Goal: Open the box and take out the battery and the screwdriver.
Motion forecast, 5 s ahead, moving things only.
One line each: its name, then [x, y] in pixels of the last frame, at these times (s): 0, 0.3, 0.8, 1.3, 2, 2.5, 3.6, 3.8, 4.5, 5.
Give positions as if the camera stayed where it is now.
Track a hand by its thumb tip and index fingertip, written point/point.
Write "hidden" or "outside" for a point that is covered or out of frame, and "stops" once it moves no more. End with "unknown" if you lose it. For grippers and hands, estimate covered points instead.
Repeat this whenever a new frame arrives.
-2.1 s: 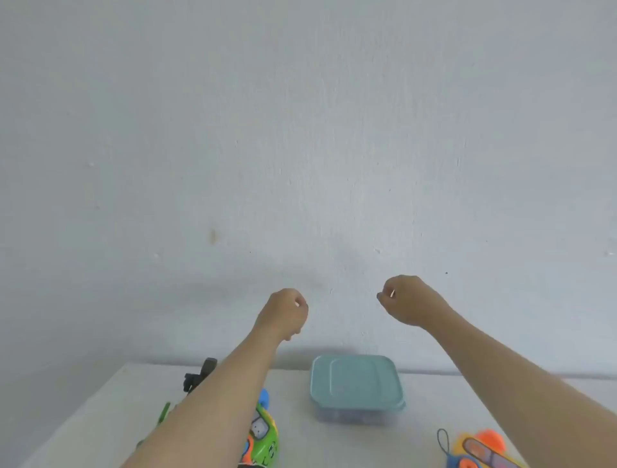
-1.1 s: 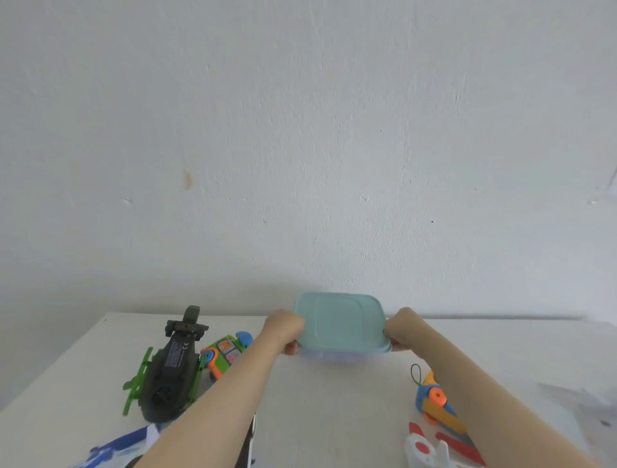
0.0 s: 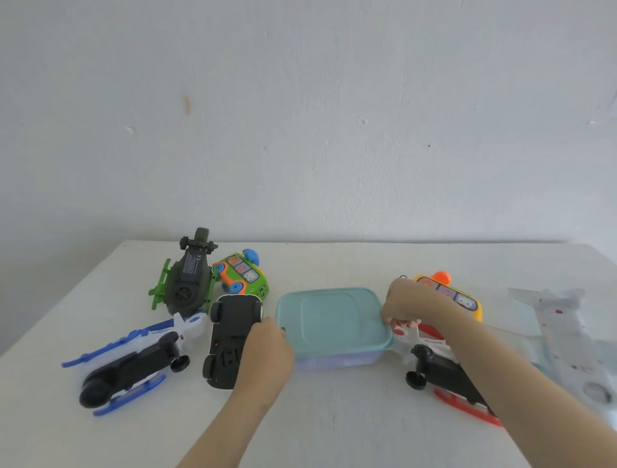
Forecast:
clear plastic box: [335, 355] [333, 356] [332, 358] [331, 356] [333, 351] [332, 356] [334, 345] [331, 339] [323, 347] [323, 347]
teal box lid: [334, 320] [331, 323] [329, 324] [328, 323] [322, 318] [321, 322] [314, 318] [328, 287] [326, 300] [321, 419]
left hand: [273, 323]/[277, 332] [268, 333]/[276, 334] [316, 343]/[276, 319] [321, 359]/[276, 318] [318, 357]/[287, 321] [328, 353]/[289, 326] [326, 349]/[289, 327] [326, 350]/[287, 326] [251, 333]/[247, 306] [261, 417]/[255, 433]
right hand: [393, 316]/[397, 325] [387, 323]/[391, 328] [346, 330]/[351, 295] [371, 343]/[351, 310] [370, 314]/[362, 315] [369, 327]/[361, 322] [370, 291]/[367, 307] [367, 264]/[353, 278] [379, 299]/[363, 294] [354, 338]/[351, 330]

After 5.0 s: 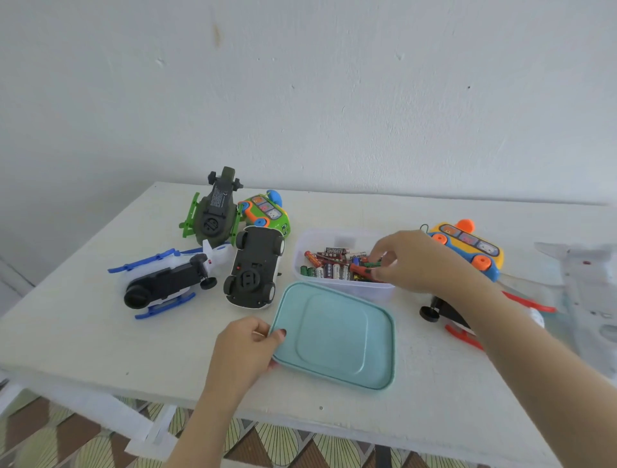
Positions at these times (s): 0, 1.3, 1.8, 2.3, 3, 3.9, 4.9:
red-handled screwdriver: [361, 271] [410, 344] [405, 320] stops
dark green battery: hidden hidden hidden [358, 260] [372, 305] stops
white battery: hidden hidden hidden hidden [336, 240] [310, 327] [310, 327]
blue and yellow battery: hidden [353, 267] [353, 267] [353, 267] [353, 267] [353, 267] [344, 247]
left hand: [279, 329]/[274, 341] [286, 298]/[272, 321] [324, 252]/[332, 252] [335, 254]/[333, 253] [347, 246]/[344, 245] [321, 255]/[326, 257] [326, 297]/[332, 290]
right hand: [370, 264]/[368, 260] [405, 310]/[413, 313] [367, 269]/[362, 272] [360, 264]/[365, 261] [372, 256]/[368, 263] [342, 308]/[349, 309] [349, 253]/[362, 260]

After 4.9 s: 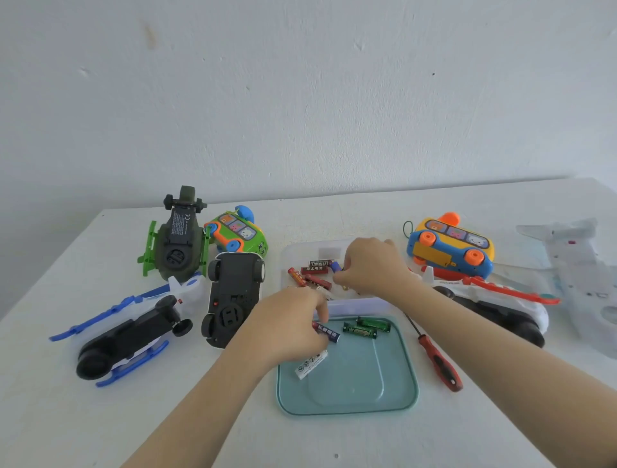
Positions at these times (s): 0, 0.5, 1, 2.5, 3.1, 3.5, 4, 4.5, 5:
blue and yellow battery: [336, 268] [320, 403] stops
blue and yellow battery: [367, 283] [367, 283] [363, 285] [354, 349] stops
white battery: hidden hidden [330, 276] [293, 360] stops
black and silver battery: hidden hidden hidden [322, 299] [284, 349] stops
green and black battery: [365, 281] [365, 281] hidden [354, 275] [334, 391] stops
white battery with black symbols: hidden hidden hidden hidden [343, 268] [342, 268] [347, 273] [348, 381] [348, 381]
white battery with black symbols: hidden hidden hidden hidden hidden hidden [301, 288] [314, 319] [313, 373]
left hand: [322, 324]/[328, 315] [321, 284]/[334, 282] [325, 288]/[328, 279] [325, 310]/[318, 302] [299, 285]/[300, 290] [318, 277]/[312, 274] [308, 271]/[308, 266] [318, 316]/[319, 310] [315, 266]/[326, 260]
right hand: [338, 267]/[354, 273] [340, 325]/[359, 337] [366, 271]/[359, 274] [351, 267]/[357, 266] [325, 329]/[343, 334] [341, 261]/[330, 255] [334, 256]/[341, 260] [346, 293]/[334, 302] [356, 272]/[355, 272]

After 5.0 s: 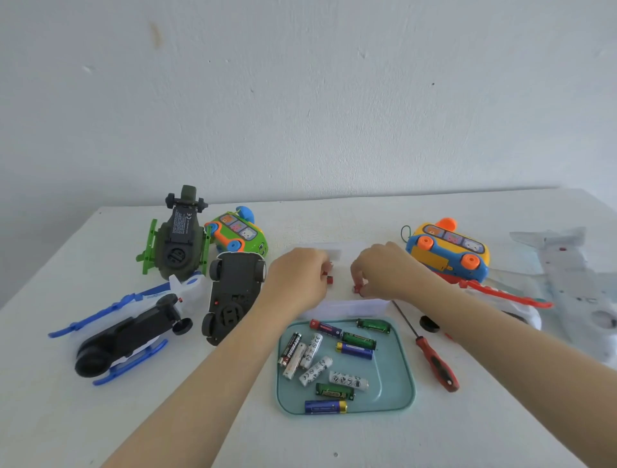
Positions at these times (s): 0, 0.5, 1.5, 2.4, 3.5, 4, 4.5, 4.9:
blue and red battery: [358, 288] [345, 367] stops
red battery: [328, 279] [331, 278] [322, 352] stops
red battery: hidden hidden [323, 269] [357, 332] stops
orange battery: [296, 277] [296, 277] [296, 277] [310, 270] [305, 334] stops
black battery with white lettering: [318, 264] [318, 264] [318, 264] [325, 265] [385, 367] [383, 360] stops
bright green battery: hidden hidden [298, 296] hidden hidden [302, 261] [295, 369] [296, 380]
bright green battery: hidden hidden [293, 292] [293, 292] [293, 292] [293, 292] [297, 294] [312, 315]
left hand: [317, 268]/[327, 262] [321, 272]/[324, 269] [324, 317]/[327, 320] [325, 274]/[315, 274] [295, 284]/[303, 281] [316, 263]/[305, 257] [307, 375]/[300, 357] [308, 381]/[307, 345]
right hand: [356, 275]/[355, 274] [340, 334]/[324, 324] [323, 268]/[329, 271] [326, 260]/[318, 251] [364, 331]/[377, 336] [333, 283]/[345, 291] [303, 287]/[304, 283] [314, 316]/[319, 314]

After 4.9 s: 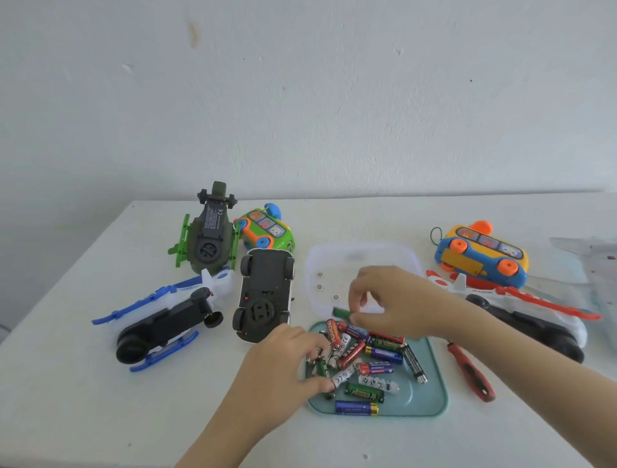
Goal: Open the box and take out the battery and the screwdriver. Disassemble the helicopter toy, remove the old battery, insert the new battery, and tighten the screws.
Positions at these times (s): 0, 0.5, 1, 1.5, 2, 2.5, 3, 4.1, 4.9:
red-handled screwdriver: [463, 362] [463, 362] [463, 362] [463, 362] [463, 362] [463, 362] [463, 362] [613, 320] outside
bright green battery: [344, 315] [382, 359] stops
white Heybright battery: hidden hidden [385, 282] [370, 325] [373, 339] stops
left hand: [338, 379]/[336, 344] [339, 376]/[332, 344] [302, 340]/[310, 323] [292, 322]/[303, 308] [300, 293]/[311, 284] [330, 285]/[345, 281] [381, 276]/[399, 271] [442, 275]/[465, 270] [487, 342]/[492, 306]
right hand: [346, 316]/[350, 313] [379, 279]/[377, 279] [379, 288]/[378, 284] [350, 321]/[359, 318] [400, 298]/[414, 302] [458, 349]/[461, 342] [482, 330]/[495, 327] [585, 314]/[608, 310] outside

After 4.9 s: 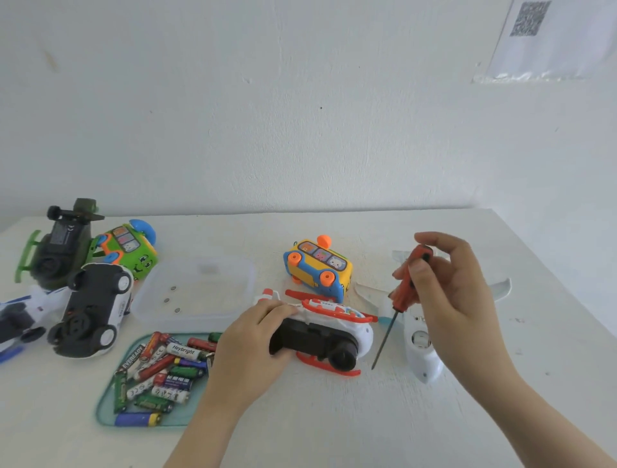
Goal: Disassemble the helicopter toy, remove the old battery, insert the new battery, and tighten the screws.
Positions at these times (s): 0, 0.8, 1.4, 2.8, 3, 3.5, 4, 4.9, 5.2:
red-handled screwdriver: [402, 294] [429, 282] [380, 281] [350, 262] [347, 267] [340, 281] [328, 275] [333, 273] [335, 269]
white and red toy helicopter: [313, 335] [334, 318] [332, 307] [344, 306] [338, 307] [334, 310] stops
left hand: [290, 351]/[295, 316] [315, 339]/[299, 292] [328, 332]/[298, 291] [326, 322]/[308, 307] [324, 323]/[306, 306] [321, 329]/[306, 310] [322, 322]/[305, 309] [322, 326]/[306, 309] [324, 323]/[305, 301]
right hand: [416, 257]/[412, 241] [432, 243]/[427, 227] [349, 310]/[351, 260] [368, 238]/[368, 216] [360, 243]/[361, 223] [346, 269]/[344, 248] [337, 250]/[330, 236] [329, 247]/[328, 226] [346, 245]/[329, 226]

